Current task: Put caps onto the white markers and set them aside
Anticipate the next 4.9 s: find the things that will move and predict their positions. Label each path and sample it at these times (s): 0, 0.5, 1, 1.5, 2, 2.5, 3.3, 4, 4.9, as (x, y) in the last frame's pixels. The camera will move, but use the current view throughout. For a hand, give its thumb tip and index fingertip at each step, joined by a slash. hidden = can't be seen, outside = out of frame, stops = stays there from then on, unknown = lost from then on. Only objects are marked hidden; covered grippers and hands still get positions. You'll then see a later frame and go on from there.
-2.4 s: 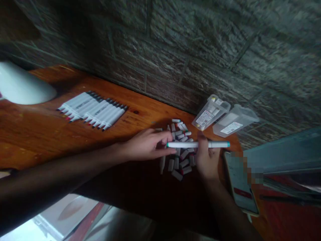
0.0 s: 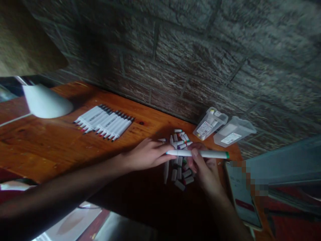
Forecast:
white marker with green tip: (197, 153) (195, 158) (192, 162) (197, 162) (196, 159) (192, 160) (212, 154) (201, 150) (191, 237)
white cap with teal end: (171, 153) (172, 156) (169, 159) (174, 158) (172, 157) (170, 154) (167, 150) (170, 143) hidden
white cap with green end: (224, 155) (220, 159) (218, 164) (222, 164) (221, 162) (223, 160) (222, 155) (222, 150) hidden
left hand: (177, 155)/(175, 152) (176, 155)/(175, 154) (177, 159)/(175, 158) (177, 162)/(173, 159) (177, 161)/(175, 155) (182, 167)/(177, 157) (171, 155)/(164, 153) (169, 150)/(168, 149) (166, 211)/(163, 203)
right hand: (195, 150)/(191, 150) (200, 143)/(191, 151) (194, 146)/(184, 155) (195, 147)/(183, 158) (197, 146)/(186, 157) (212, 139)/(210, 164) (232, 136)/(220, 150) (199, 146)/(199, 142) outside

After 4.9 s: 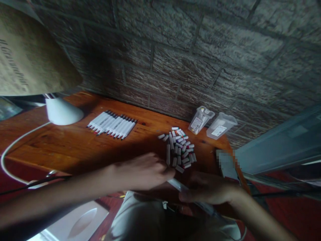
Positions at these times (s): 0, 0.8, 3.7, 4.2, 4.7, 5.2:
white marker with green tip: (188, 194) (197, 140) (199, 140) (191, 143) (174, 142) (168, 137)
white cap with teal end: hidden (174, 134) (182, 135) (175, 138) (167, 142) (158, 146)
white cap with green end: hidden (204, 128) (216, 145) (205, 146) (219, 137) (199, 141)
left hand: (170, 183)/(167, 180) (175, 136)/(173, 138) (167, 139)/(165, 142) (173, 142)/(179, 138) (175, 144)/(174, 151) (172, 133)/(175, 139)
right hand: (181, 197)/(189, 211) (198, 130)/(195, 138) (198, 134)/(196, 145) (192, 134)/(191, 147) (215, 132)/(212, 142) (195, 141)/(195, 142)

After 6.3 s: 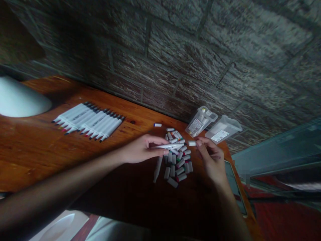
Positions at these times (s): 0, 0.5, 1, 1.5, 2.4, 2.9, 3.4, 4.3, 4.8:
white marker with green tip: (168, 147) (172, 156) (174, 162) (187, 203) (223, 198) (215, 197) (163, 202) (142, 171) (143, 161)
white cap with teal end: hidden (157, 154) hidden hidden (156, 145) stops
white cap with green end: (193, 143) (188, 158) (181, 163) (193, 182) outside (223, 240) (192, 218) (153, 192) (150, 167)
left hand: (168, 154)/(173, 151) (170, 161)/(173, 160) (172, 166)/(174, 164) (173, 204)/(163, 193) (159, 148)/(160, 143) (162, 151)/(164, 145) (159, 196)/(164, 196) (137, 160)/(146, 154) (133, 159)/(145, 149)
right hand: (196, 143)/(193, 141) (188, 145)/(180, 155) (185, 144)/(180, 165) (194, 216)/(186, 209) (227, 202)/(208, 210) (219, 190)/(198, 213) (156, 213)/(154, 237) (177, 159)/(179, 154) (195, 165)/(194, 159)

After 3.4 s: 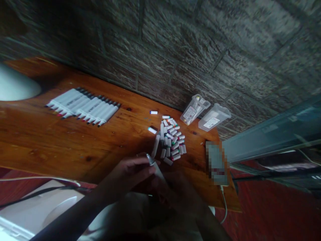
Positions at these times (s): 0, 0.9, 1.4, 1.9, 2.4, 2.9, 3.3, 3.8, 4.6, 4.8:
white marker with green tip: (159, 173) (140, 151) (139, 143) (135, 147) (134, 155) (145, 148) (157, 164) (181, 197) (188, 119) (201, 109)
white cap with green end: (182, 183) (149, 167) (147, 148) (138, 168) (133, 177) hidden hidden hidden (167, 122) (165, 121)
white cap with green end: hidden hidden (182, 144) (176, 145) (176, 140) (176, 134) (177, 159) (191, 140) (211, 114) (218, 107)
left hand: (156, 169)/(159, 170) (134, 142)/(142, 136) (131, 141)/(141, 133) (135, 136)/(136, 136) (139, 140)/(139, 143) (149, 151)/(154, 150) (160, 172)/(165, 167) (174, 200)/(175, 198) (183, 125)/(185, 122) (188, 110)/(187, 112)
right hand: (153, 181)/(151, 199) (172, 142)/(173, 138) (187, 145)/(186, 141) (178, 145)/(179, 140) (176, 123)/(174, 126) (181, 136)/(177, 129) (183, 164)/(177, 155) (199, 154)/(183, 179) (199, 118)/(195, 118) (202, 110)/(197, 118)

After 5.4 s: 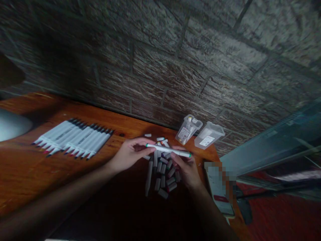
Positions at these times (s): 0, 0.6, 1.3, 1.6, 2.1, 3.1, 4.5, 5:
white marker with green tip: (169, 150) (171, 150) (171, 149) (172, 149) (171, 149) (193, 122) (191, 129) (191, 129)
white cap with green end: (187, 155) (190, 152) (190, 152) (191, 153) (190, 151) (196, 121) (193, 122) (193, 122)
white marker with dark tip: (100, 145) (100, 145) (100, 145) (100, 145) (100, 145) (100, 145) (115, 143) (145, 147)
left hand: (155, 151)/(155, 145) (156, 154)/(156, 146) (154, 152)/(155, 145) (154, 152)/(154, 145) (155, 152)/(155, 146) (147, 143)/(136, 160) (120, 142)/(120, 140) (145, 142)/(146, 138)
right hand: (171, 154)/(171, 150) (179, 154)/(180, 147) (181, 151)/(180, 146) (180, 153)/(180, 147) (179, 153)/(181, 147) (195, 122)/(197, 120) (173, 146)/(170, 145) (169, 146)/(165, 146)

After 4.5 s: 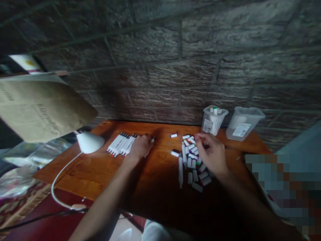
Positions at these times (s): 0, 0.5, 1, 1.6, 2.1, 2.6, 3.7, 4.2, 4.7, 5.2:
white marker with dark tip: (150, 145) (171, 142) (168, 139) (166, 138) (164, 138) (169, 142) (169, 143) (171, 143) (172, 144) (174, 153)
left hand: (153, 143)/(153, 142) (171, 138)/(171, 135) (167, 135)/(166, 132) (165, 134)/(166, 130) (166, 133)/(164, 133) (171, 136)/(169, 135) (172, 137)/(171, 135) (173, 139)/(172, 137) (175, 141)/(174, 139) (178, 149)/(179, 147)
right hand: (197, 138)/(195, 138) (194, 139)/(191, 140) (190, 143)/(187, 143) (188, 145)/(185, 146) (202, 135)/(198, 136) (197, 148)/(192, 149) (199, 168)/(195, 164) (197, 169)/(196, 164) (197, 173)/(194, 170) (201, 136)/(201, 133)

